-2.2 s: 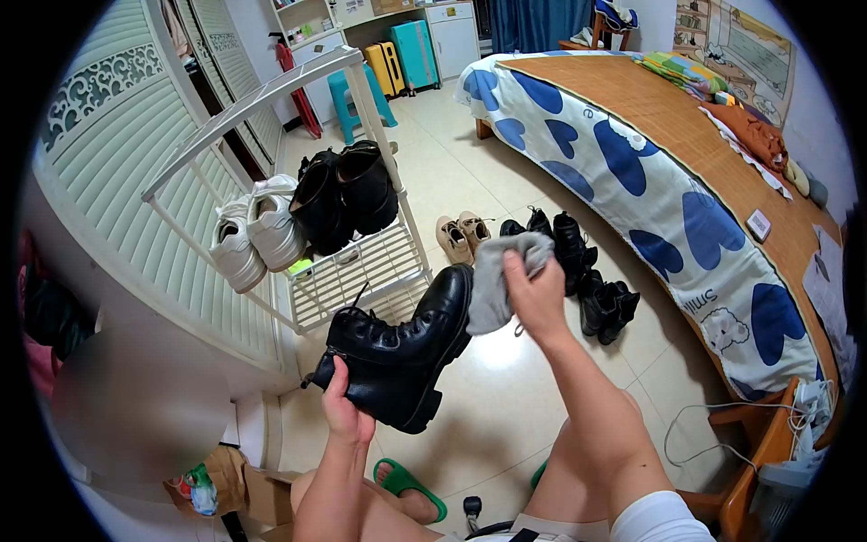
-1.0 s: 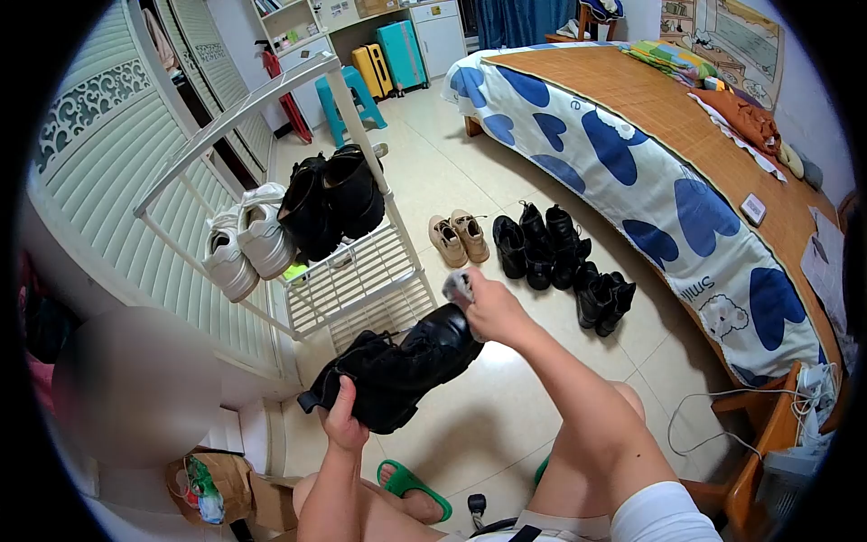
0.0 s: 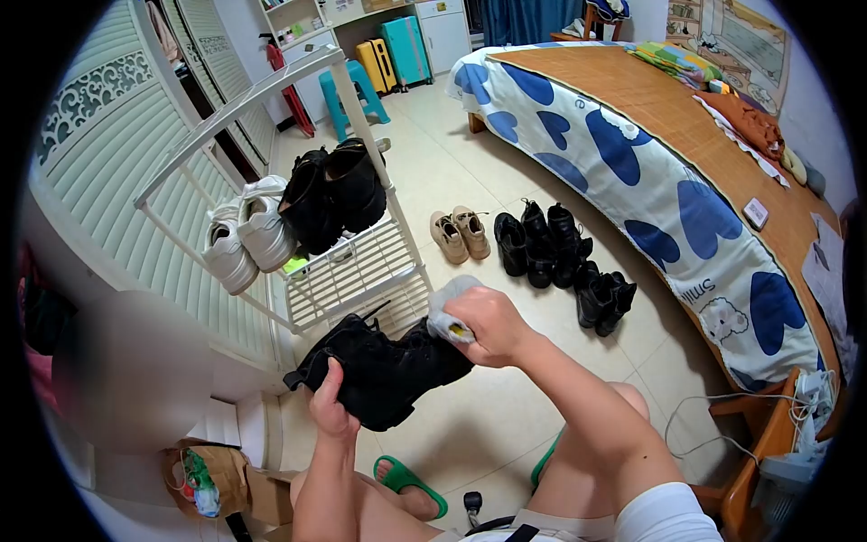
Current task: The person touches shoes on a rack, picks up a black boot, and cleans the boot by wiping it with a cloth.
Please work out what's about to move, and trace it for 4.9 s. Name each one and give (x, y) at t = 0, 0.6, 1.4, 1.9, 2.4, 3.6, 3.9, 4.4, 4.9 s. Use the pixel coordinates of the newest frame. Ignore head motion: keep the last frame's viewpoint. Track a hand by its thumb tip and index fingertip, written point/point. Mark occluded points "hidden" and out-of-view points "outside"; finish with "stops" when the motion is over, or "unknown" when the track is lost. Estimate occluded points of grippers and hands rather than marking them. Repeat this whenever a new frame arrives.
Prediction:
black leather lace-up boot: (381, 370) (376, 355) (361, 346) (364, 343) (370, 345) (420, 350) (429, 368) (433, 372) (410, 356)
gray cleaning cloth: (450, 310) (478, 288) (399, 382) (410, 384) (428, 344) (478, 334) (488, 338) (487, 310) (479, 284)
left hand: (326, 356)/(348, 338) (321, 347)/(341, 333) (321, 347)/(344, 332) (329, 350)/(350, 331) (329, 341)/(350, 325) (397, 368)/(363, 343) (416, 399)/(411, 369) (420, 379)/(416, 359) (394, 358)/(401, 359)
right hand: (455, 335)/(453, 323) (495, 265)/(480, 277) (422, 403)/(390, 396) (422, 403)/(402, 398) (434, 359)/(428, 334) (460, 358)/(480, 344) (474, 366)/(496, 346) (470, 336)/(458, 320) (467, 285)/(467, 270)

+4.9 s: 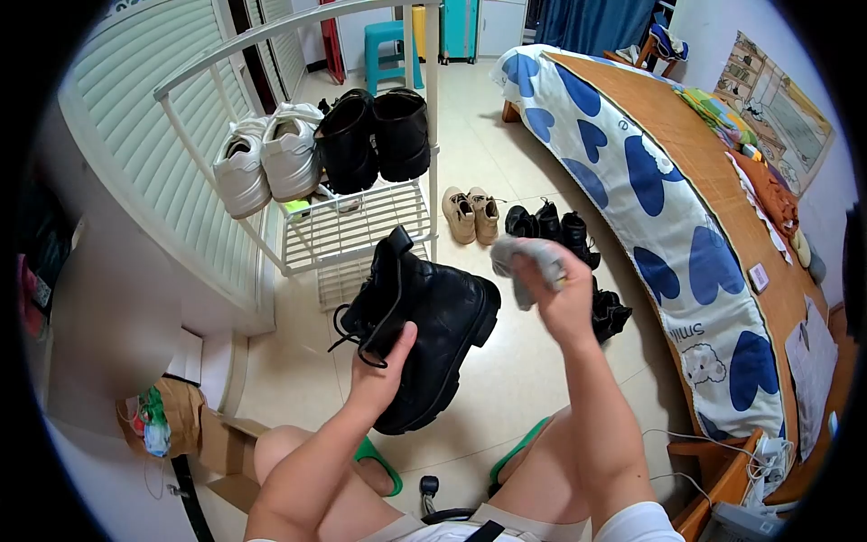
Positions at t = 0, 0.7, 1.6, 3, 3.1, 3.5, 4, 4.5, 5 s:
black leather lace-up boot: (423, 325) (413, 324) (401, 312) (393, 316) (391, 316) (400, 319) (413, 327) (395, 309) (391, 309)
gray cleaning cloth: (524, 267) (472, 290) (464, 299) (483, 284) (487, 288) (490, 298) (496, 287) (482, 287) (465, 284)
left hand: (409, 325)/(410, 326) (407, 323)/(400, 304) (391, 314)/(385, 305) (383, 316)/(375, 302) (379, 314)/(370, 301) (386, 334)/(369, 310) (405, 340)/(385, 305) (383, 328)/(373, 306) (383, 317)/(366, 313)
right hand: (512, 264)/(514, 249) (465, 306)/(467, 275) (460, 315)/(470, 293) (491, 288)/(484, 264) (495, 292)/(487, 269) (480, 284)/(484, 273) (487, 273)/(494, 269) (473, 280)/(484, 273) (455, 286)/(470, 272)

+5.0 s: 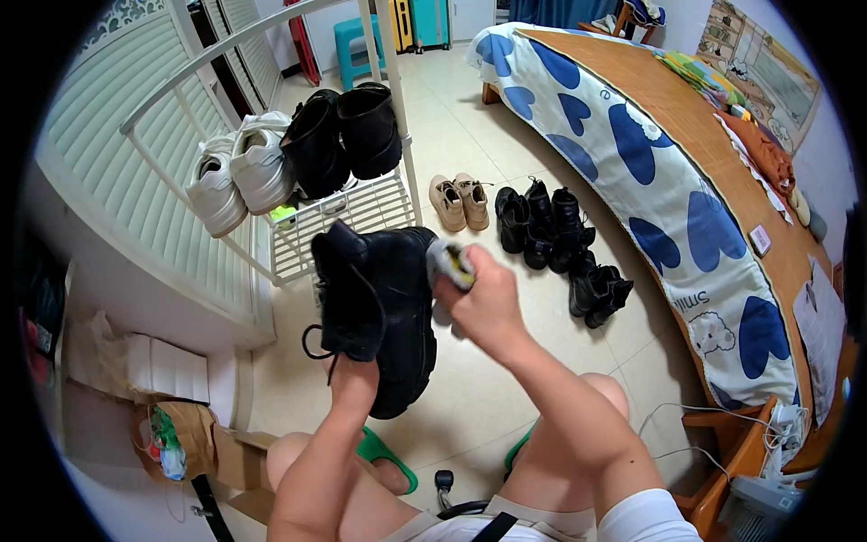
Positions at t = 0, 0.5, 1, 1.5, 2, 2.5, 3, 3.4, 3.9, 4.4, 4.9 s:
black leather lace-up boot: (377, 310) (380, 311) (380, 310) (383, 309) (385, 314) (391, 312) (374, 305) (368, 307) (386, 319) (373, 307) (357, 303)
gray cleaning cloth: (447, 278) (453, 279) (470, 286) (463, 279) (471, 276) (472, 283) (441, 319) (438, 339) (455, 295) (443, 309) (434, 340)
left hand: (368, 320)/(353, 317) (371, 323)/(356, 317) (372, 316)/(358, 306) (375, 323)/(361, 314) (377, 323)/(362, 316) (377, 335)/(371, 319) (358, 323)/(348, 308) (351, 325)/(348, 314) (374, 328)/(367, 313) (359, 314)/(350, 301) (350, 307)/(335, 295)
right hand: (437, 281)/(451, 264) (440, 275)/(452, 261) (452, 273)/(454, 264) (449, 273)/(461, 268) (456, 264)/(462, 257) (451, 275)/(461, 270) (427, 321)/(437, 308) (423, 338)/(435, 328) (438, 282)/(447, 281) (429, 304)/(439, 297) (423, 340)/(434, 329)

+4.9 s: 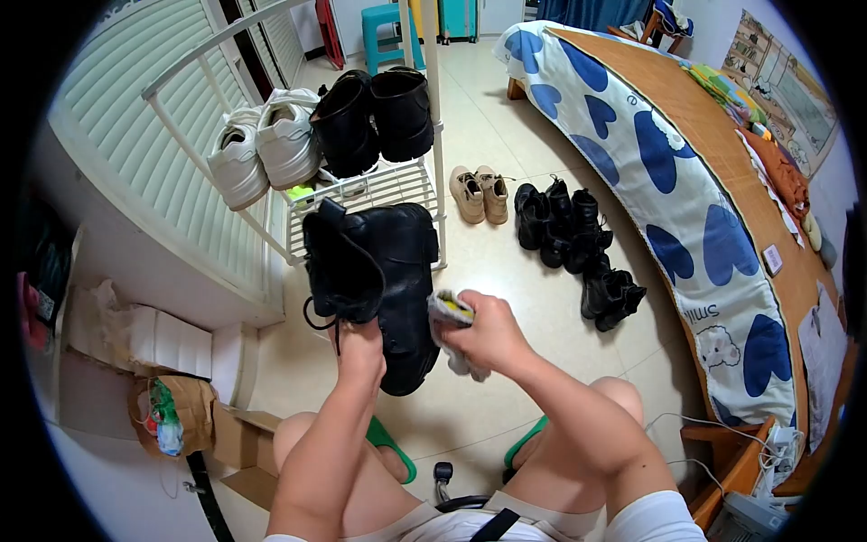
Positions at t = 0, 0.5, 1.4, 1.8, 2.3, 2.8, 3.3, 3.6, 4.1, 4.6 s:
black leather lace-up boot: (377, 286) (407, 307) (430, 323) (427, 328) (415, 304) (412, 285) (373, 266) (382, 267) (415, 290) (421, 292)
gray cleaning cloth: (454, 329) (478, 291) (516, 281) (529, 297) (487, 297) (442, 340) (487, 299) (479, 308) (479, 306) (480, 298)
left hand: (371, 290)/(354, 277) (392, 319)/(380, 301) (418, 330)/(412, 304) (405, 336)/(398, 302) (414, 304)/(383, 281) (397, 293)/(430, 286) (374, 292)/(385, 274) (381, 303)/(391, 287) (409, 338)/(415, 334) (408, 338)/(414, 328)
right hand: (443, 329)/(454, 318) (465, 282)/(474, 275) (494, 266)/(498, 260) (505, 309)/(496, 271) (473, 302)/(473, 274) (453, 320)/(443, 297) (468, 285)/(479, 273) (459, 305)/(458, 290) (466, 295)/(471, 285) (470, 287)/(475, 279)

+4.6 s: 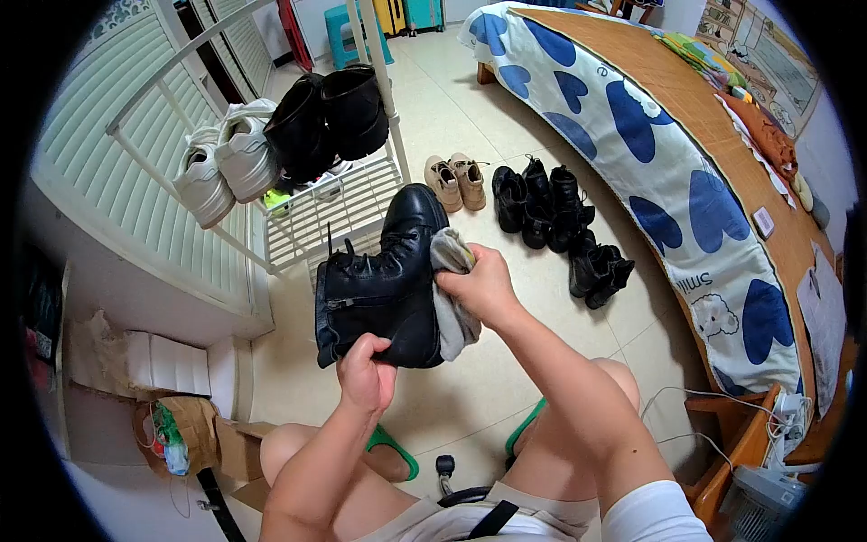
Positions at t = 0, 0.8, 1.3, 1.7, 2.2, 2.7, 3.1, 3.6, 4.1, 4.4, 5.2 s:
black leather lace-up boot: (387, 289) (391, 291) (397, 297) (393, 296) (401, 309) (406, 319) (402, 318) (389, 301) (391, 297) (385, 295) (392, 314)
gray cleaning cloth: (452, 289) (478, 269) (467, 282) (464, 282) (486, 267) (536, 226) (516, 244) (478, 288) (487, 248) (466, 283) (489, 250)
left hand: (379, 337)/(384, 326) (365, 341)/(379, 307) (371, 353)/(386, 323) (371, 355)/(384, 321) (357, 386)/(369, 344) (360, 383)/(365, 326) (364, 382)/(362, 327) (353, 365)/(361, 317) (363, 371)/(361, 314) (363, 362)/(356, 311) (358, 376)/(361, 318)
right hand: (441, 278)/(446, 269) (462, 246)/(463, 239) (455, 265)/(459, 262) (452, 275)/(460, 267) (473, 254)/(477, 247) (529, 188)/(527, 189) (496, 219)/(499, 210) (460, 276)/(463, 269) (474, 231)/(479, 225) (452, 272)/(460, 264) (474, 236)/(479, 227)

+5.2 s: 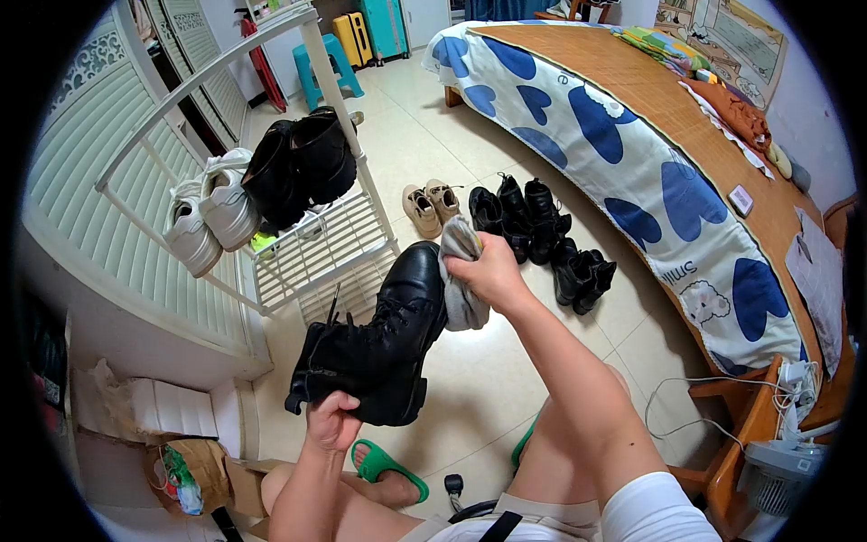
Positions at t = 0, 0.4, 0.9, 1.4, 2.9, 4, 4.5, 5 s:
black leather lace-up boot: (377, 344) (366, 325) (394, 317) (405, 306) (404, 379) (404, 378) (398, 377) (392, 372)
gray cleaning cloth: (462, 274) (439, 322) (450, 333) (456, 322) (444, 292) (452, 289) (444, 290) (445, 311)
left hand: (351, 404)/(348, 350) (345, 380)/(354, 340) (404, 380)/(407, 351) (419, 404)/(424, 356) (393, 349)/(383, 336) (392, 350)/(378, 333) (391, 349)/(373, 333) (375, 338)/(373, 326)
right hand: (445, 262)/(451, 253) (419, 315)/(420, 311) (412, 306)/(420, 314) (436, 311)/(446, 293) (434, 294)/(436, 276) (448, 295)/(451, 276) (446, 296)/(441, 276) (434, 308)/(444, 295)

